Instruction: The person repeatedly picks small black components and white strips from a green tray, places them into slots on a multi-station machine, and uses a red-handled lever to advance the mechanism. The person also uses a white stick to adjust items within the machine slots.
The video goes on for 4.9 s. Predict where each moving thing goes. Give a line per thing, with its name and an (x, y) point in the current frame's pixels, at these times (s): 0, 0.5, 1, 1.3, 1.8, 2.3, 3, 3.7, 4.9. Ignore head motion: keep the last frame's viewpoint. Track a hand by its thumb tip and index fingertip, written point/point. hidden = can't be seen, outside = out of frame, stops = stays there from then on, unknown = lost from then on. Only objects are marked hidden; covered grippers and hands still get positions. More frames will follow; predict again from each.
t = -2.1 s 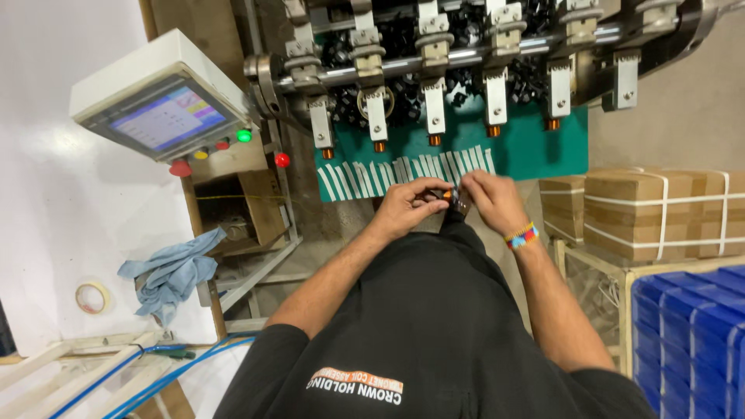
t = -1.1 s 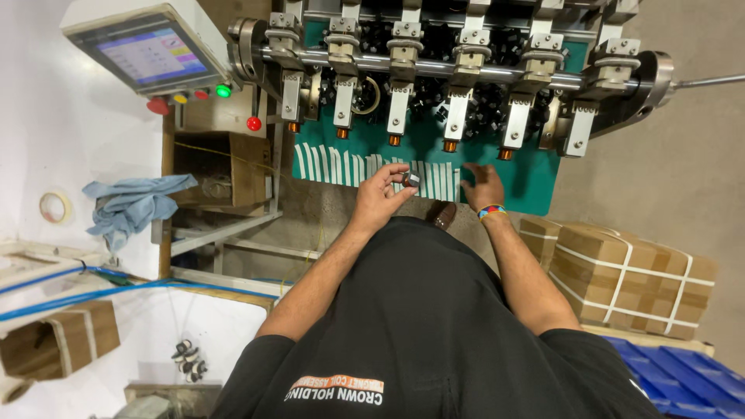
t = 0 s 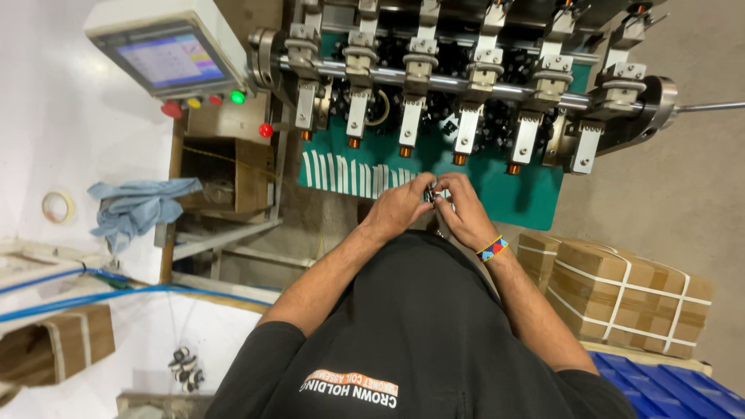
black bobbin with copper coil: (430, 194) (419, 198) (407, 202) (416, 192) (472, 210) (486, 202) (505, 192) stops
black bobbin with copper coil: (513, 169) (513, 169) (513, 169) (513, 169) (513, 169) (513, 169) (477, 208) (419, 205) (432, 205)
white tape strip: (440, 194) (414, 198) (407, 202) (412, 190) hidden hidden hidden hidden hidden
left hand: (431, 208)/(434, 177) (406, 194)/(408, 174) (398, 203)/(415, 196) (408, 197)/(421, 164) (452, 223)/(452, 199) (541, 186)/(545, 178) (458, 217)/(469, 203) (414, 210)/(425, 191) (433, 214)/(427, 195)
right hand: (438, 199)/(438, 187) (419, 219)/(417, 220) (416, 196)/(416, 192) (424, 194)/(428, 181) (463, 220)/(467, 205) (502, 207)/(507, 200) (484, 196)/(473, 220) (442, 186)/(441, 188) (452, 181)/(454, 180)

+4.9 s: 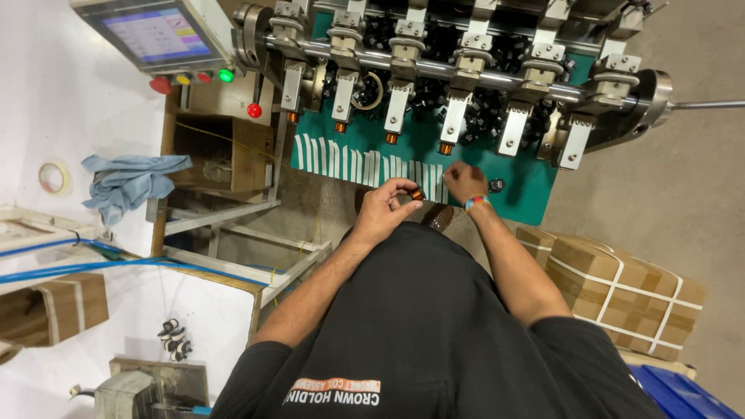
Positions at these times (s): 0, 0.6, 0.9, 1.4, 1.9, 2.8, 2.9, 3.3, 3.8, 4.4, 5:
black bobbin with copper coil: (416, 194) (427, 184) (405, 167) (399, 178) (412, 188) (497, 185) (499, 186) (504, 190) stops
black bobbin with copper coil: (446, 149) (446, 149) (446, 149) (446, 149) (446, 149) (446, 149) (446, 149) (446, 147) (394, 192) (394, 166) (424, 173)
white tape strip: (446, 184) (437, 182) (418, 184) (399, 178) (408, 187) hidden hidden hidden hidden hidden hidden
left hand: (418, 204)/(413, 184) (426, 196)/(437, 168) (409, 181)/(413, 160) (390, 181)/(407, 178) (407, 202)/(425, 158) (479, 169)/(476, 166) (459, 178)/(458, 173) (421, 195)/(424, 188) (390, 201)/(404, 184) (399, 180)/(406, 159) (421, 184)/(420, 166)
right hand: (442, 171)/(445, 170) (436, 187)/(439, 171) (420, 204)/(417, 206) (409, 182)/(410, 177) (422, 187)/(425, 182) (486, 186)/(496, 177) (471, 185)/(477, 177) (449, 144)/(437, 152) (414, 181)/(406, 209) (405, 203)/(405, 206) (410, 201)/(404, 217)

